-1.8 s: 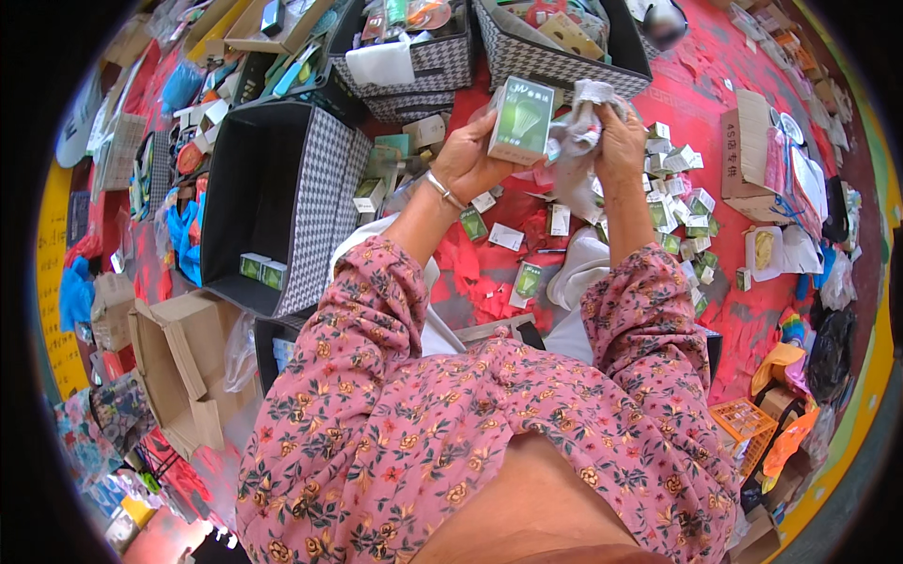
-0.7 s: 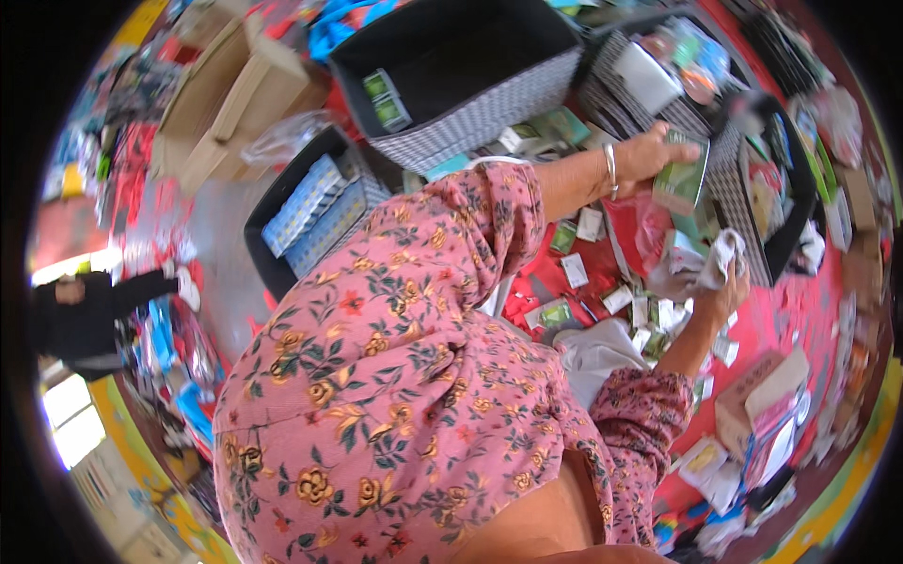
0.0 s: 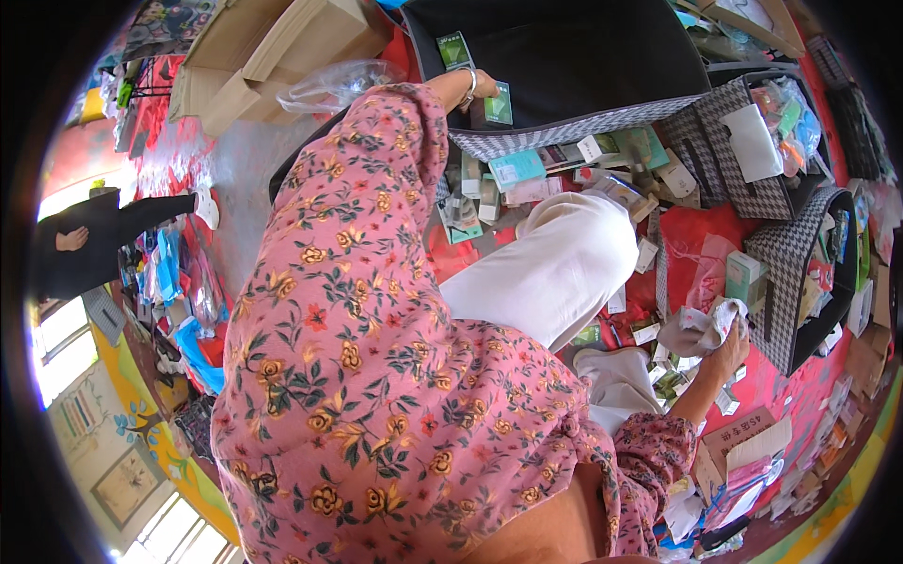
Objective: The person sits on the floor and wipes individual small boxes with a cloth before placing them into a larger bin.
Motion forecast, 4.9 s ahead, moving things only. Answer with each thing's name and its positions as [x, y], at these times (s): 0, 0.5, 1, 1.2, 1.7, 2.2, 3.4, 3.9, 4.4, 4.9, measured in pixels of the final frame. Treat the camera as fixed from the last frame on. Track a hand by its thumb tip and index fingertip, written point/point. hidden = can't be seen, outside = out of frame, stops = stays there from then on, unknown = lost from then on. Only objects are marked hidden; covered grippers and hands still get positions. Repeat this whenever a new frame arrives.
grey-white wiping cloth: [701, 327] [701, 330] [702, 327] [703, 334] [737, 390] [686, 351] [630, 327] [690, 387] [674, 424] [685, 392]
green and white light bulb box: [497, 103] [492, 118] [471, 121] hidden hidden hidden hidden hidden hidden hidden
green and white light bulb box: [646, 334] [646, 334] [646, 334] [646, 334] [646, 334] [646, 334] [652, 347] [729, 385] [731, 403] [751, 347]
left hand: [496, 93]/[484, 93] [513, 113]/[487, 108] [494, 104]/[486, 89] [483, 130]/[507, 128] [613, 99]/[624, 84] [730, 284]/[729, 283] [749, 330]/[747, 332] [731, 300]/[731, 300] [735, 402]/[739, 408] [756, 311]/[763, 341]
right hand: [737, 318]/[733, 312] [734, 317]/[728, 314] [738, 318]/[731, 314] [738, 324]/[733, 319] [759, 401]/[764, 394] [691, 364]/[693, 363] [644, 337]/[638, 344] [712, 390]/[711, 383] [692, 418]/[711, 407] [739, 403]/[735, 385]

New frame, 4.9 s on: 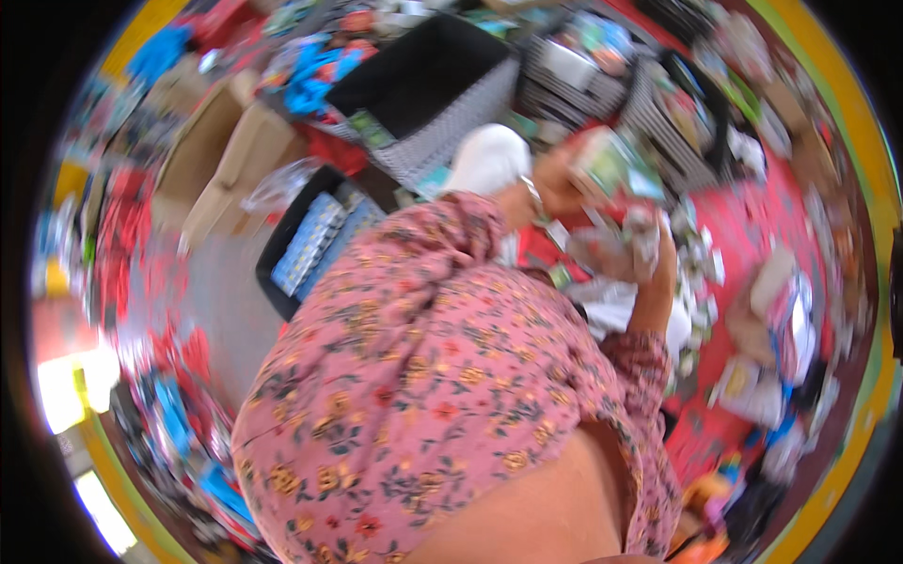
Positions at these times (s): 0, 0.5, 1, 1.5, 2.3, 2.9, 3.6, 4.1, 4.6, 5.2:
grey-white wiping cloth: [615, 247] [574, 205] [665, 208] [648, 184] [643, 225] [611, 245] [649, 201] [621, 207] [625, 250] [612, 247]
green and white light bulb box: [612, 165] [625, 191] [621, 206] [612, 208] [628, 200] [647, 177] [637, 177] [637, 169] [638, 161] [647, 166]
left hand: [590, 141]/[620, 156] [623, 207]/[635, 197] [616, 178]/[635, 204] [621, 180]/[638, 196] [627, 208]/[643, 168] [610, 129]/[624, 135] [628, 217]/[649, 177] [618, 224]/[651, 182] [643, 201]/[628, 136] [645, 147]/[652, 147]
right hand: [661, 219]/[649, 212] [620, 182]/[629, 181] [701, 201]/[699, 201] [647, 177]/[659, 172] [674, 192]/[665, 189] [663, 204]/[651, 187] [684, 187]/[690, 185] [645, 181]/[651, 173] [659, 191]/[668, 185] [680, 184]/[652, 184]

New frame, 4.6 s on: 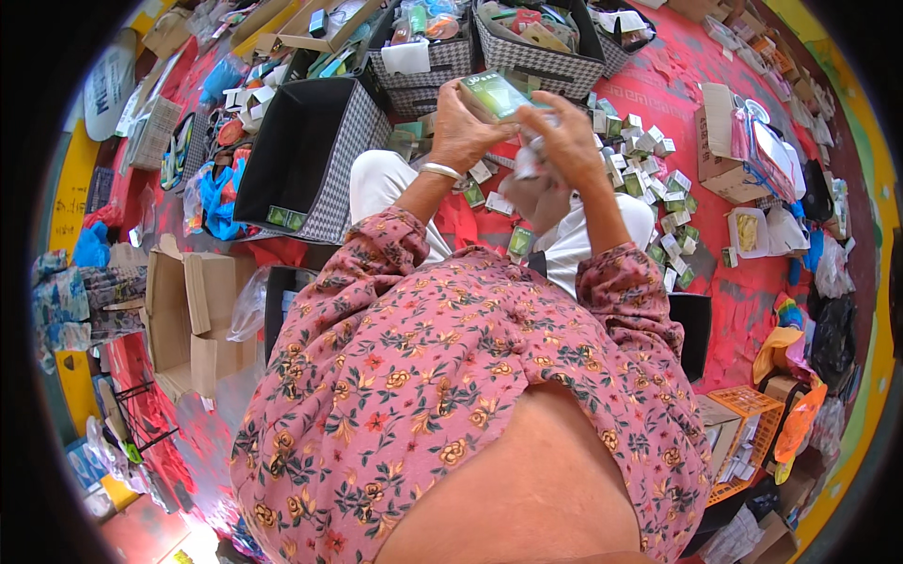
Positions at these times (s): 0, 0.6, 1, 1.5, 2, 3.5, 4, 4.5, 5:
grey-white wiping cloth: [535, 183] [517, 190] [540, 99] [575, 96] [553, 140] [560, 106] [538, 166] [502, 139] [519, 108]
green and white light bulb box: [494, 99] [500, 97] [499, 102] [507, 115] [477, 102] [491, 99] [509, 103] [470, 98] [231, 181]
left hand: [520, 130]/[470, 85] [478, 84]/[493, 78] [478, 87]/[503, 85] [492, 89]/[505, 91] [458, 85]/[471, 83] [477, 88]/[492, 93] [477, 86]/[498, 97] [500, 128]/[456, 84] [273, 162]/[245, 150]
right hand: [522, 111]/[537, 99] [536, 91]/[516, 110] [548, 82]/[556, 73] [591, 36]/[583, 38] [561, 71]/[552, 81] [577, 72]/[583, 64] [533, 112]/[540, 91] [489, 119]/[494, 81] [500, 79]/[503, 55]

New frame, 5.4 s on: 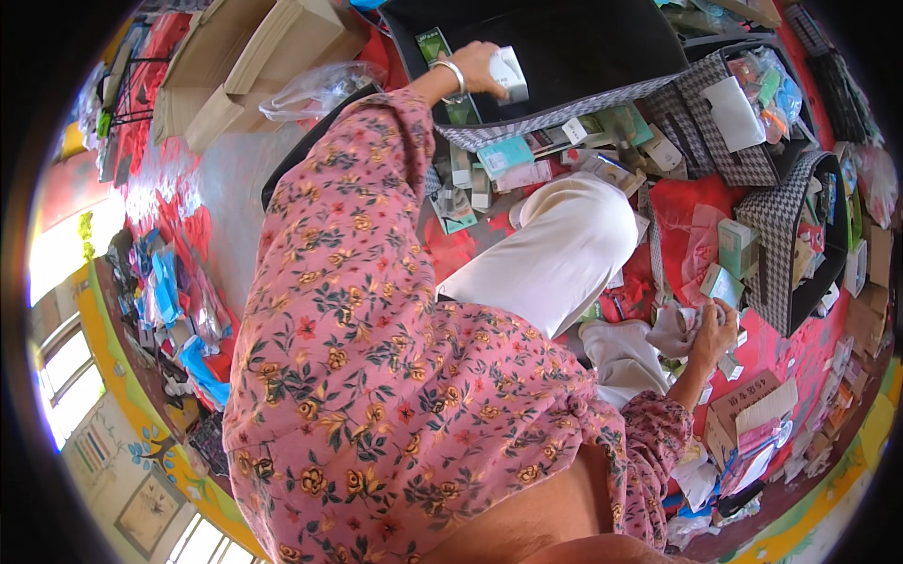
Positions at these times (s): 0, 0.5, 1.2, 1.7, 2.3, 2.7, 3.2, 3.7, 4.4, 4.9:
grey-white wiping cloth: [677, 329] [653, 345] [652, 353] [653, 358] [601, 370] [570, 315] [596, 315] [628, 315] [701, 333] [734, 338]
green and white light bulb box: [506, 75] [463, 41] [445, 45] [450, 46] [458, 49] stops
green and white light bulb box: [602, 208] [602, 208] [602, 208] [602, 208] [602, 208] [602, 208] [602, 208] [644, 253] [729, 250] [721, 246]
left hand: [502, 93]/[495, 49] [461, 59]/[450, 21] [471, 56]/[475, 35] [475, 53]/[478, 37] [768, 249]/[783, 238] [733, 242]/[737, 221] [699, 333]/[701, 330] [722, 246]/[726, 236] [750, 242]/[749, 244] [747, 237]/[747, 271]
right hand: [713, 300]/[715, 300] [695, 314]/[697, 315] [695, 324]/[697, 326] [695, 332]/[698, 331] [631, 319]/[633, 321] [589, 273]/[598, 276] [574, 251]/[585, 256] [638, 278]/[648, 286] [735, 290]/[725, 290] [787, 340]/[771, 333]

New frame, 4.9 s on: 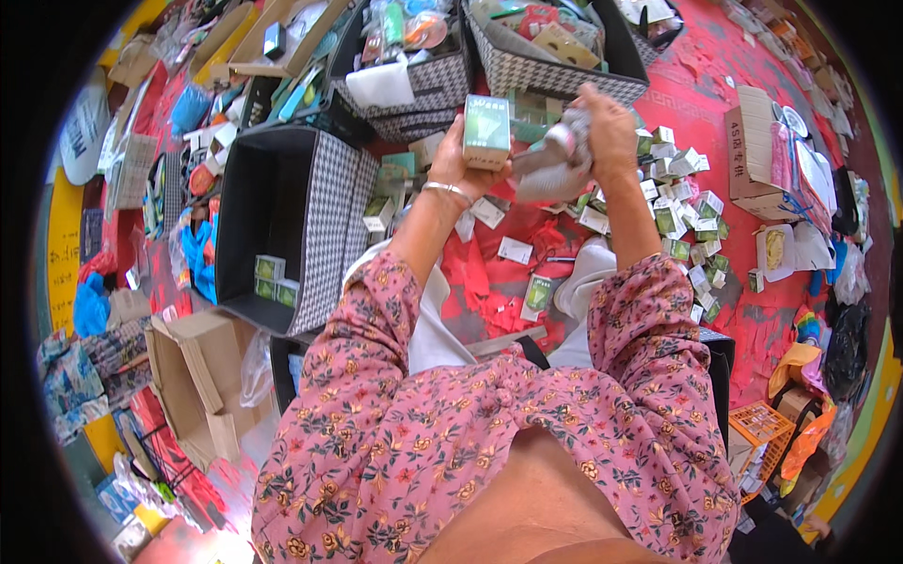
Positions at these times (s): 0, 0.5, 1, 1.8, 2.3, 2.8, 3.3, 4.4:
grey-white wiping cloth: [555, 159] [573, 142] [569, 142] [575, 162] [572, 189] [576, 160] [579, 132] [533, 200]
green and white light bulb box: [487, 133] [522, 163] [525, 172] [514, 142] [530, 130] [505, 144] [517, 156] [485, 124]
left hand: [459, 115]/[497, 121] [499, 133]/[533, 153] [506, 144]/[536, 155] [524, 174]/[513, 128] [480, 111]/[524, 128] [476, 112]/[519, 124] [492, 121]/[523, 129] [460, 105]/[479, 108]
right hand: [580, 90]/[571, 108] [588, 88]/[597, 88] [572, 94]/[577, 91] [568, 106]/[576, 104] [560, 132]/[542, 108] [567, 94]/[562, 96] [580, 86]/[588, 87] [509, 120]/[517, 122]

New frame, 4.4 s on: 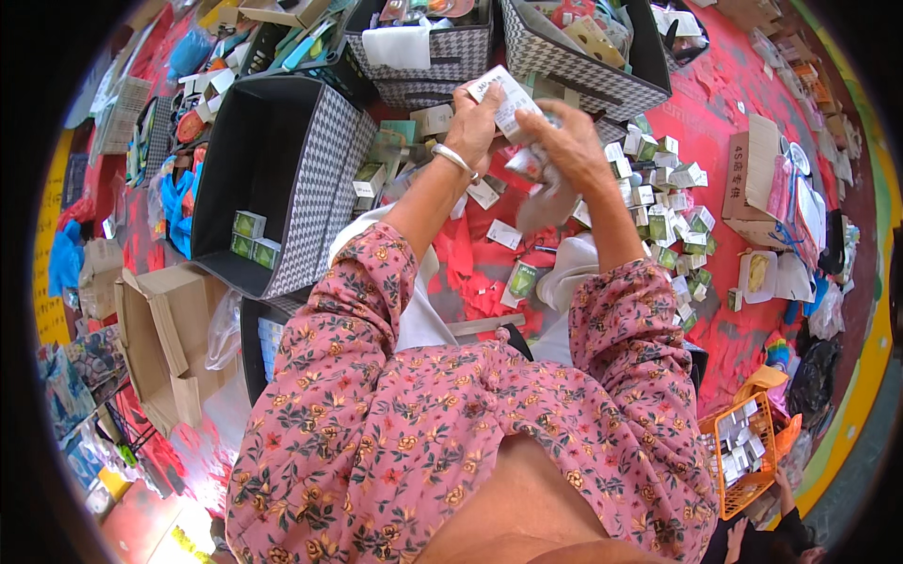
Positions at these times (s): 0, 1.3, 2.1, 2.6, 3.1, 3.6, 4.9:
grey-white wiping cloth: [543, 190] [561, 178] [564, 192] [577, 185] [549, 162] [561, 168] [563, 190]
green and white light bulb box: [505, 103] [544, 133] [529, 115] [559, 110] [527, 135] [509, 107] [278, 216]
left hand: [484, 79]/[502, 86] [555, 171]/[543, 104] [542, 147]/[511, 85] [545, 163]/[521, 72] [551, 183]/[551, 112] [503, 141]/[484, 81] [276, 226]/[273, 204]
right hand: [535, 105]/[541, 108] [575, 95]/[574, 103] [553, 116]/[561, 116] [587, 109]/[569, 111] [554, 103]/[560, 98] [574, 117]/[567, 97] [550, 126]/[556, 132]

